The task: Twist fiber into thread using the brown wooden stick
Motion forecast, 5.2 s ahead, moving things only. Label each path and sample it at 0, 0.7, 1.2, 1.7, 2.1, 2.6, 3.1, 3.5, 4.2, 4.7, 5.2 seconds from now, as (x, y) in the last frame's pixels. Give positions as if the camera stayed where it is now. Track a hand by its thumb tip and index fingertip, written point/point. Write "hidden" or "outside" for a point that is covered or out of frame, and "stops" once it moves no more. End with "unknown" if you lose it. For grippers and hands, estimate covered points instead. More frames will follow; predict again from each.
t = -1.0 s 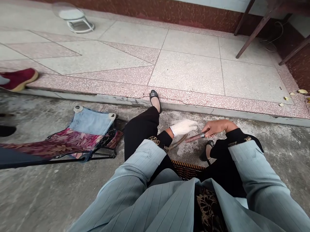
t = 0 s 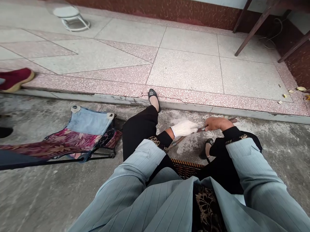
straight brown wooden stick with thread wrapping: (207, 128) (210, 110) (205, 128) (208, 115) (205, 133) (210, 110) (204, 132) (207, 114) (206, 119) (209, 113) (204, 129)
hooked wooden spindle stick: (177, 141) (183, 139) (182, 140) (184, 139) (185, 137) (187, 137) (184, 144) (185, 140) stops
left hand: (197, 129)/(196, 131) (200, 126)/(198, 132) (195, 122)/(195, 124) (198, 128)/(198, 131) (196, 127)/(197, 128) (199, 128)/(199, 132) (193, 119)/(193, 121) (198, 126)/(196, 129) (197, 122)/(198, 126) (200, 130)/(198, 134) (195, 121)/(194, 123)
right hand: (205, 130)/(208, 132) (207, 110)/(208, 114) (204, 131)/(200, 132) (204, 116)/(206, 117) (204, 138)/(203, 138) (206, 111)/(208, 111) (204, 137)/(201, 137) (203, 115)/(202, 116) (203, 121)/(201, 122) (203, 113)/(205, 114) (203, 132)/(199, 132)

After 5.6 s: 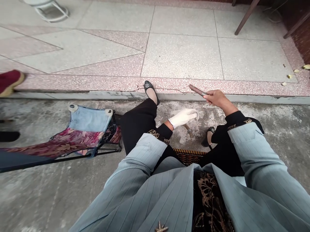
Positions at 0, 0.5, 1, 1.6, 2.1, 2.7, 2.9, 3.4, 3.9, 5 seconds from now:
straight brown wooden stick with thread wrapping: (207, 97) (207, 118) (210, 92) (209, 118) (207, 98) (206, 121) (205, 104) (207, 113) (205, 98) (209, 117)
left hand: (198, 115)/(198, 120) (195, 115)/(195, 118) (198, 114)/(197, 118) (193, 111)/(194, 114) (197, 114)/(197, 118) (196, 116)/(196, 117) (195, 110)/(195, 114) (197, 117)/(196, 120) (196, 113)/(196, 118) (193, 116)/(193, 117)
right hand: (202, 97)/(202, 98) (205, 123)/(206, 122) (207, 89)/(208, 93) (205, 122)/(206, 122) (203, 98)/(204, 100) (204, 126)/(204, 126) (201, 108)/(198, 108) (203, 117)/(205, 117) (202, 99)/(204, 103) (206, 121)/(207, 121)

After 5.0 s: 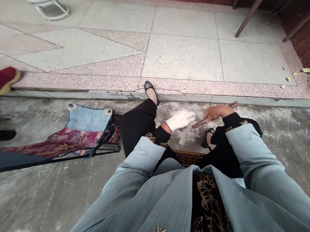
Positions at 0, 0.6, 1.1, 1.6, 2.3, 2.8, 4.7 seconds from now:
straight brown wooden stick with thread wrapping: (209, 118) (210, 94) (208, 95) (206, 98) (201, 92) (202, 113) (208, 88)
left hand: (194, 117)/(194, 118) (194, 111)/(194, 115) (194, 109)/(194, 113) (193, 107)/(194, 111) (193, 108)/(194, 111) (193, 111)/(193, 112) unknown
right hand: (206, 123)/(207, 122) (209, 94)/(205, 96) (208, 93)/(207, 96) (205, 98)/(204, 101) (199, 90)/(199, 94) (201, 118)/(195, 118) (210, 88)/(201, 90)

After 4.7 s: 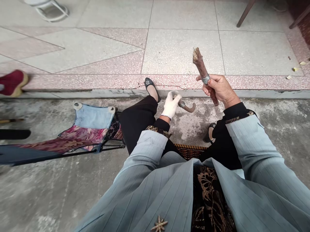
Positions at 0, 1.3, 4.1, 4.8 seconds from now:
straight brown wooden stick with thread wrapping: (206, 80) (206, 86) (200, 94) (200, 93)
hooked wooden spindle stick: hidden (189, 114) (179, 113) (184, 114)
right hand: (208, 79)/(200, 83) (195, 90)/(199, 89) (192, 95)/(190, 93) (194, 96)/(196, 97)

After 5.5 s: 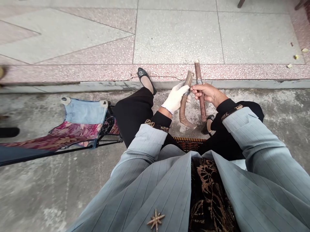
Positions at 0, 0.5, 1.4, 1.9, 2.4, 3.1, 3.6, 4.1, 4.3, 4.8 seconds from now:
straight brown wooden stick with thread wrapping: (201, 92) (199, 84) (236, 62) (198, 84) (201, 77) (205, 103) (206, 72) (206, 103) (204, 102) (207, 70)
hooked wooden spindle stick: (185, 101) (184, 98) (179, 100) (183, 102) (187, 93) (170, 112) (182, 102) (176, 108) (175, 109) (181, 104)
left hand: (191, 85)/(192, 85) (190, 88)/(190, 83) (182, 93)/(182, 89) (182, 92)/(180, 86) (195, 86)/(198, 84) (189, 101)/(190, 103) (193, 95)/(193, 99) (191, 100)/(191, 102) (193, 97)/(192, 99) (194, 94)/(194, 98)
right hand: (190, 88)/(193, 89) (189, 87)/(193, 87) (228, 51)/(225, 61) (189, 87)/(193, 86) (189, 81)/(193, 82) (203, 105)/(198, 105) (201, 74)/(202, 77) (207, 108)/(201, 109) (206, 105)/(198, 104) (203, 70)/(203, 73)

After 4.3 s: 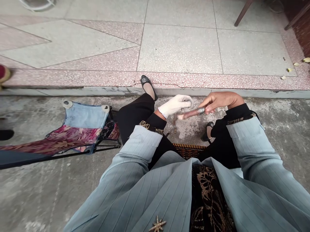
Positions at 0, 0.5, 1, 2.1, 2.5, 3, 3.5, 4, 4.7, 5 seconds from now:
straight brown wooden stick with thread wrapping: (205, 110) (208, 80) (202, 114) (203, 110) (207, 84) (202, 112) (203, 93) (200, 115) (201, 90) (205, 83)
hooked wooden spindle stick: (177, 116) (182, 111) (181, 117) (187, 109) (184, 114) (186, 112) (184, 115) stops
left hand: (194, 105)/(193, 107) (195, 102)/(195, 106) (191, 104)/(192, 105) (185, 98)/(186, 99) (192, 105)/(192, 108) (187, 103)/(189, 105) (192, 109)/(193, 111) (189, 107)/(192, 108) (191, 105)/(192, 108) (194, 107)/(195, 109)
right hand: (206, 113)/(199, 112) (204, 81)/(204, 83) (203, 116)/(199, 113) (205, 113)/(198, 111) (203, 86)/(203, 86) (203, 114)/(197, 114) (202, 95)/(201, 95) (201, 119)/(197, 120) (198, 91)/(197, 92) (202, 83)/(200, 84)

